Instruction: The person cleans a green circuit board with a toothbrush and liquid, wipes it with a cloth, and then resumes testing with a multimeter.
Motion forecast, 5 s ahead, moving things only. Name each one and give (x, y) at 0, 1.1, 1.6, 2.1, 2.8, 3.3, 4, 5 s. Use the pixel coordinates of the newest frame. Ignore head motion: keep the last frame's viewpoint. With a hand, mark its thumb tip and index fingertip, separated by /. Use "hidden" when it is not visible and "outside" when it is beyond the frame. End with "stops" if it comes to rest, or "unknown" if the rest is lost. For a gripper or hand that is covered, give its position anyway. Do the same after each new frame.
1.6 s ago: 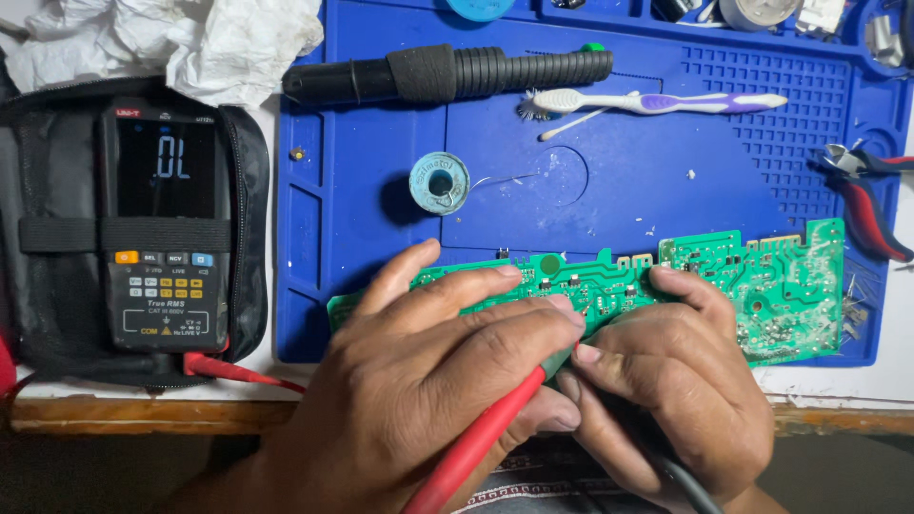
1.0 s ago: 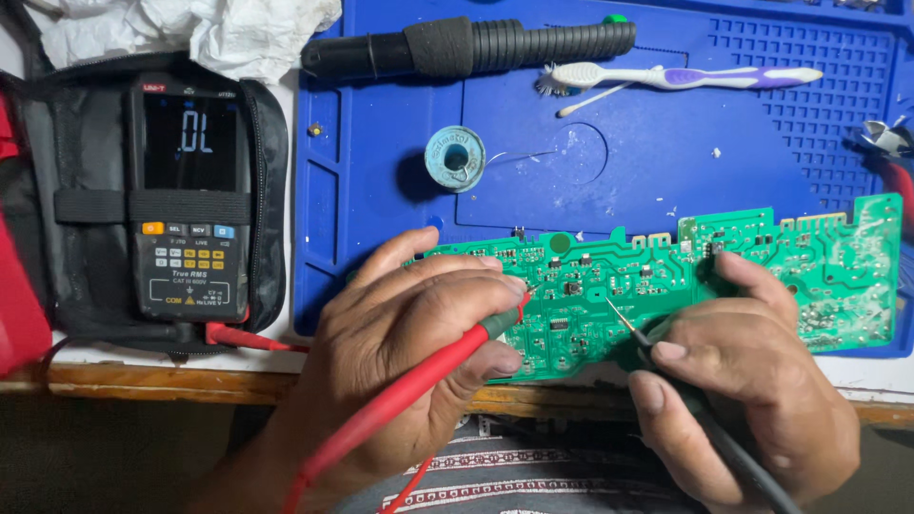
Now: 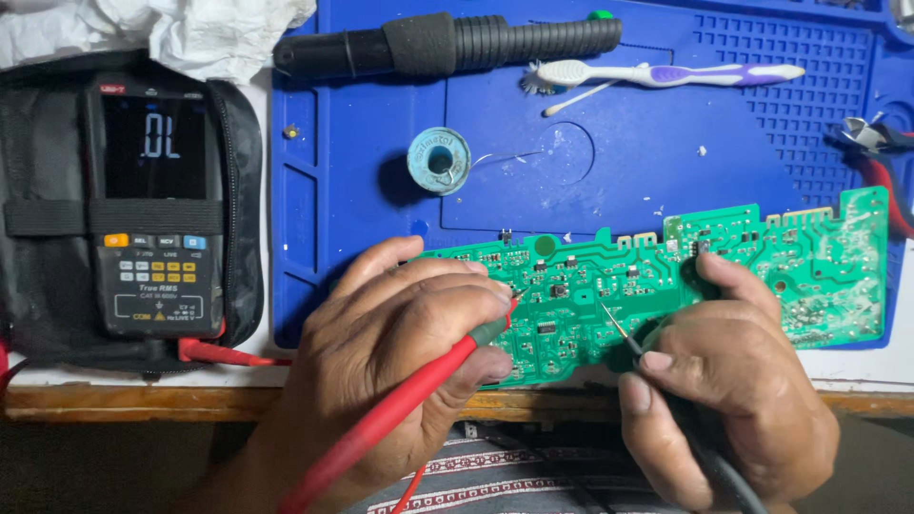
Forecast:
red multimeter probe: (414, 390) (427, 394) (458, 379) (460, 384) (438, 426) (418, 401) stops
black multimeter probe: (693, 428) (702, 421) hidden hidden (645, 409) (640, 402) (633, 400) (630, 397)
green circuit board: (603, 303) (610, 304) (594, 323) (595, 327) (600, 309) (596, 304) stops
left hand: (497, 366)/(498, 309) (508, 366)/(504, 313) (518, 377)/(504, 323) (523, 374)/(504, 330) (515, 396)/(510, 327) (494, 382)/(494, 315) stops
right hand: (635, 380)/(660, 370) (648, 360)/(665, 356) unknown

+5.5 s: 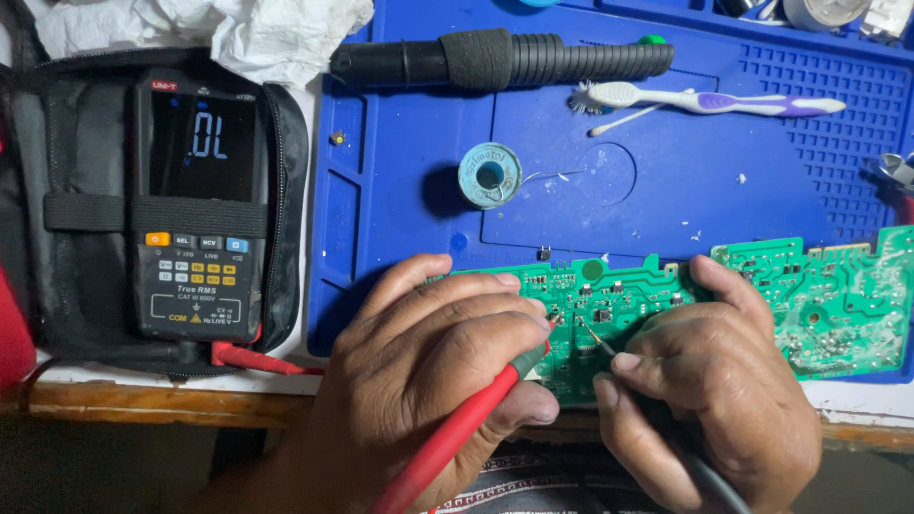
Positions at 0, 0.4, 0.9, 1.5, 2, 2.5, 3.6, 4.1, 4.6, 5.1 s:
left hand: (546, 410)/(536, 333) (545, 410)/(533, 334) (544, 411)/(535, 333) (545, 405)/(532, 331) (545, 394)/(534, 329) (549, 384)/(534, 331) (547, 387)/(532, 331) (546, 397)/(533, 332) (547, 407)/(536, 338) (550, 407)/(538, 337)

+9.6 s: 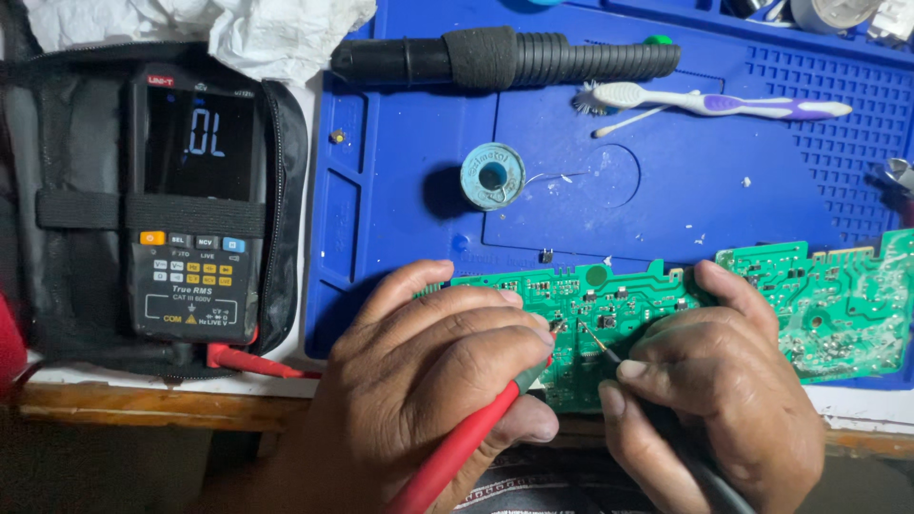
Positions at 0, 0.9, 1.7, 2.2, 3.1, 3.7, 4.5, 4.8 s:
red multimeter probe: (471, 433) (470, 430) (476, 437) (478, 436) (482, 442) (484, 446) (473, 434) (465, 433)
left hand: (551, 413)/(538, 348) (549, 413)/(535, 346) (552, 429)/(541, 363) (555, 428)/(540, 363) (560, 435)/(541, 367) (557, 433)/(543, 369) (547, 422)/(532, 356) (538, 413)/(533, 342)

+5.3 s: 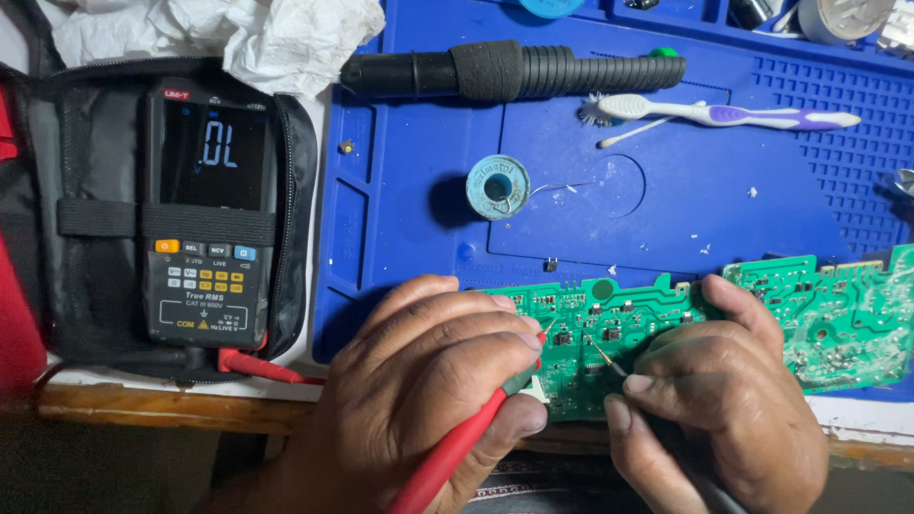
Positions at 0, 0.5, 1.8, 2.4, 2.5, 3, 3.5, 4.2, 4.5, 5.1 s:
red multimeter probe: (463, 438) (463, 440) (450, 446) (453, 445) (453, 445) (455, 443) (442, 464) (468, 452) (469, 453) (458, 454)
black multimeter probe: (676, 443) (673, 441) (678, 452) (675, 446) (673, 447) (674, 445) (661, 423) (667, 395) (666, 399) (669, 444)
left hand: (535, 417)/(529, 349) (532, 410)/(528, 347) (527, 403)/(524, 350) (530, 400)/(525, 351) (529, 401)/(525, 352) (528, 401)/(526, 350) (524, 405)/(515, 354) (541, 402)/(525, 360) (539, 406)/(526, 362) (546, 384)/(530, 354)
right hand: (616, 401)/(643, 395) (614, 400)/(639, 393) (622, 413)/(639, 401) (617, 406)/(635, 395) (615, 407)/(633, 396) (616, 406)/(632, 395) (611, 396)/(625, 381) (623, 370)/(641, 366) (622, 372)/(641, 371) (607, 395)/(627, 395)

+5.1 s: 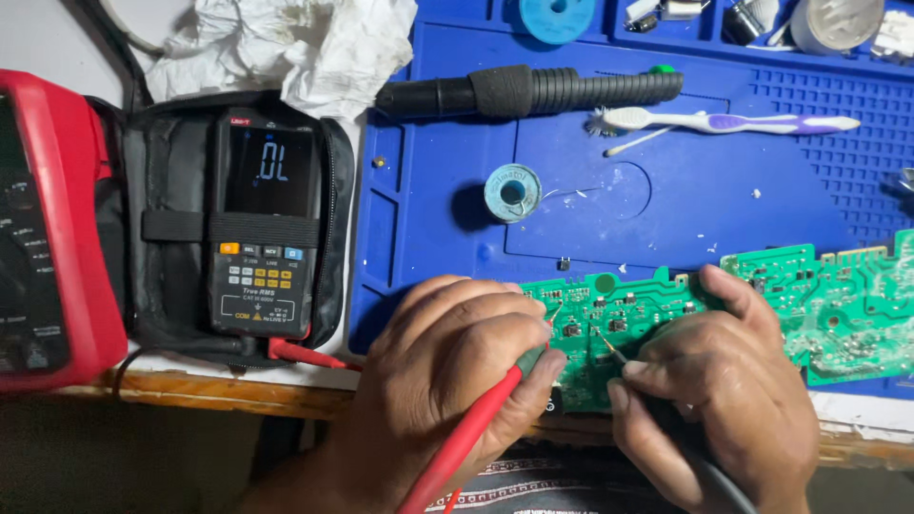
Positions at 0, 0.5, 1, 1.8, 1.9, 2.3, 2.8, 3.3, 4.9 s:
red multimeter probe: (476, 423) (487, 428) (492, 427) (491, 427) (491, 427) (507, 439) (508, 440) (490, 444) (465, 408)
black multimeter probe: (674, 427) (674, 426) (725, 446) (736, 444) (737, 445) (730, 357) (735, 357) (743, 435) (757, 434)
green circuit board: (646, 337) (649, 334) (658, 336) (661, 334) (662, 334) (664, 319) (665, 319) (659, 336) (657, 336)
left hand: (553, 362)/(538, 335) (561, 357)/(552, 332) (564, 360)/(553, 337) (563, 361)/(553, 340) (562, 361)/(553, 340) (573, 362)/(556, 350) (572, 361)/(553, 351) (567, 361)/(561, 341) (565, 365)/(545, 312)
right hand: (615, 383)/(634, 382) (616, 383)/(633, 383) (670, 408)/(694, 399) (690, 393)/(714, 399) (690, 392)/(713, 398) (717, 335)/(720, 372) (719, 336)/(713, 371) (694, 393)/(720, 389) (702, 382)/(735, 392)

